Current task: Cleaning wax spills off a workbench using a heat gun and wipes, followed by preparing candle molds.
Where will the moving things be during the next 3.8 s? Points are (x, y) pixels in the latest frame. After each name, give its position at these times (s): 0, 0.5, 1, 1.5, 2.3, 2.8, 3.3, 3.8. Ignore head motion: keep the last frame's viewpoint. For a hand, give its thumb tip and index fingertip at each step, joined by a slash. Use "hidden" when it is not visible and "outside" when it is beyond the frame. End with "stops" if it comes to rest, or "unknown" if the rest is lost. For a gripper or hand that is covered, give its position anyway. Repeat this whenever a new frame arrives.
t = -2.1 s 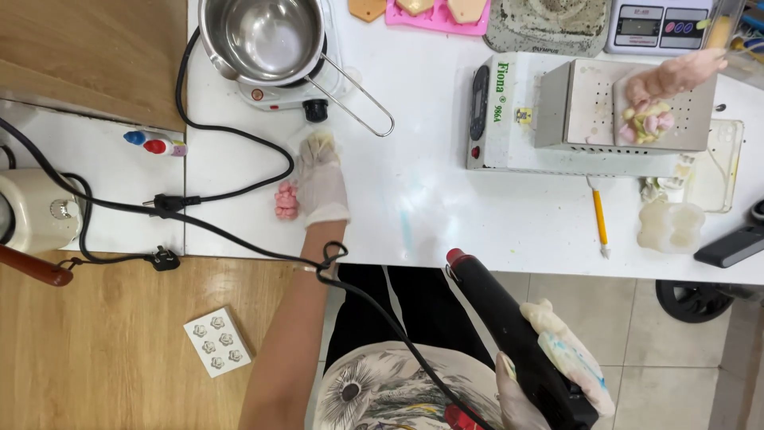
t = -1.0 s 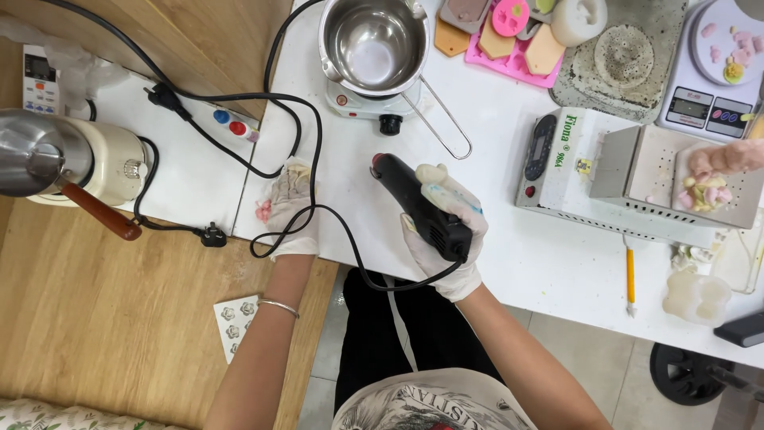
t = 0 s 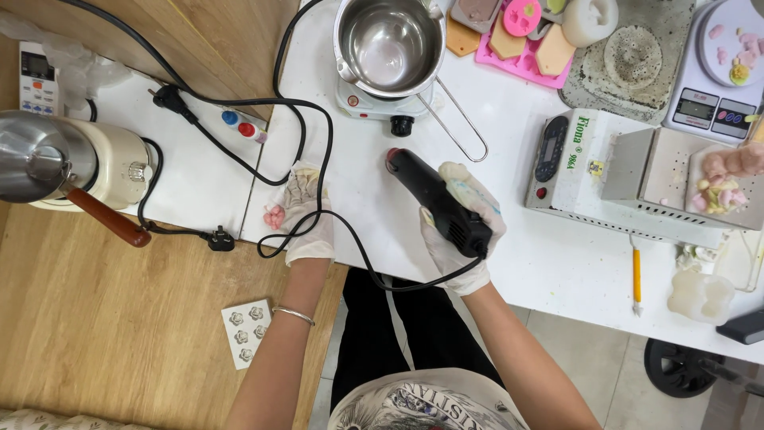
black heat gun with red nozzle: (438, 203) (458, 222) (435, 237) (534, 264) (599, 308) (589, 345) (640, 374) (670, 412)
white wipe: (306, 174) (307, 171) (306, 170) (409, 156) (400, 217) (408, 227) (441, 250) (546, 265)
left hand: (313, 216)/(314, 217) (325, 218)/(325, 213) (333, 210)/(325, 200) (405, 177)/(410, 154) (399, 233)/(408, 216) (418, 251)/(417, 228) (434, 271)/(439, 250) (535, 287)/(539, 268)
right hand: (422, 208)/(463, 192) (444, 223)/(468, 205) (421, 244)/(453, 226) (523, 259)/(560, 252) (619, 301)/(631, 290) (594, 354)/(628, 365) (630, 370)/(669, 365) (660, 403)/(689, 401)

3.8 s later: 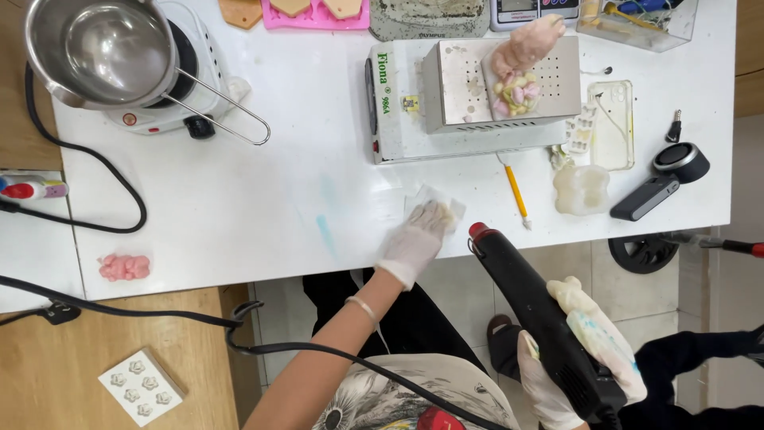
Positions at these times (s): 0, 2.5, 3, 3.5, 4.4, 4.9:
black heat gun with red nozzle: (547, 325) hidden hidden (375, 268) (330, 379) outside
white wipe: (438, 209) (256, 45) (323, 212) (334, 234) (321, 258) (113, 407)
left hand: (432, 235)/(433, 214) (277, 73)/(263, 45) (308, 222)/(322, 200) (319, 249)/(330, 225) (308, 275)/(317, 256) (104, 419)/(107, 404)

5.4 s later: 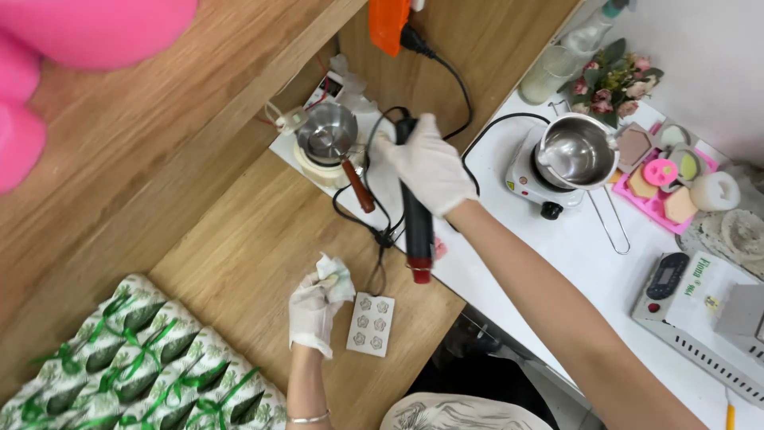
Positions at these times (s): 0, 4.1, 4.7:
black heat gun with red nozzle: (415, 203) (380, 153) (380, 153)
white wipe: (335, 277) (334, 217) (334, 217)
left hand: (329, 280)/(327, 273) (308, 295)/(294, 294) (377, 335)/(340, 313)
right hand: (379, 138)/(420, 134) (653, 177)/(661, 170) (668, 243)/(658, 236)

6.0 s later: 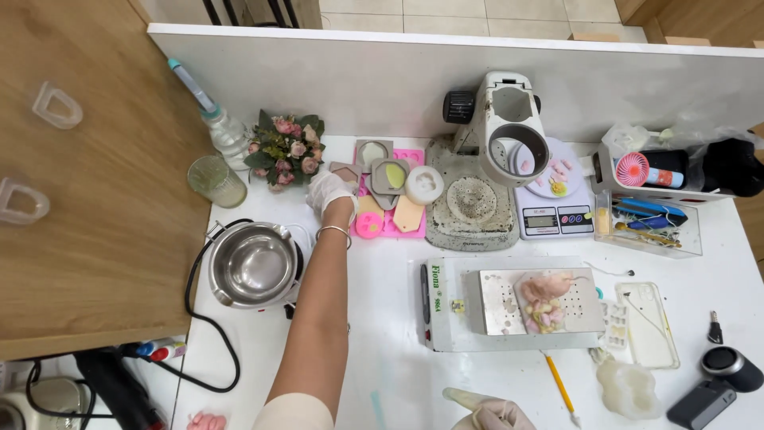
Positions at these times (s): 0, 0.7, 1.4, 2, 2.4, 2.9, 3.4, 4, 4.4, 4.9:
brown hexagonal silicone mold: (343, 177) (366, 405) outside outside outside outside outside outside outside outside
left hand: (355, 184)/(332, 181) (381, 413)/(371, 385) outside outside outside outside outside outside outside outside
right hand: (476, 409)/(463, 406) (384, 357)/(400, 388) outside outside outside outside outside outside outside (242, 323)/(266, 314)

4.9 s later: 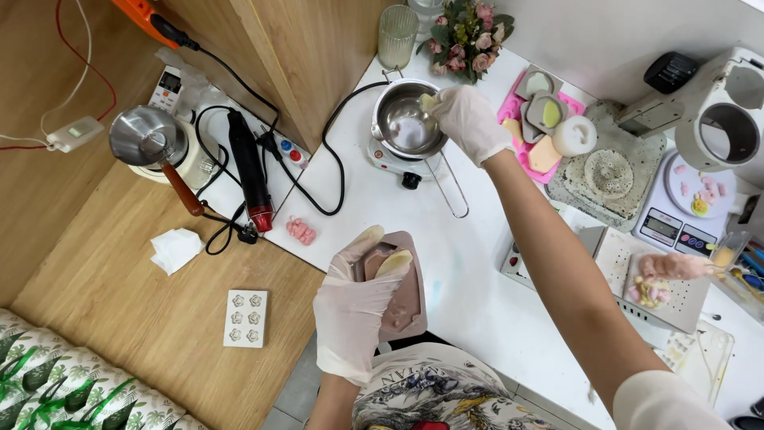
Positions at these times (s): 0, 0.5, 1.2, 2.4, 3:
brown hexagonal silicone mold: (395, 284) (418, 287) (429, 305) (404, 288) (436, 314)
small brown wax scrap: (426, 116) (422, 142) stops
left hand: (402, 262)/(378, 235) (437, 263)/(420, 232) (427, 281)/(408, 251) (415, 277)/(390, 239) (443, 290)/(433, 252)
right hand: (427, 103)/(440, 111) (419, 252)/(415, 246) (434, 263)/(431, 261) (483, 190)/(470, 179) (431, 279)/(426, 265)

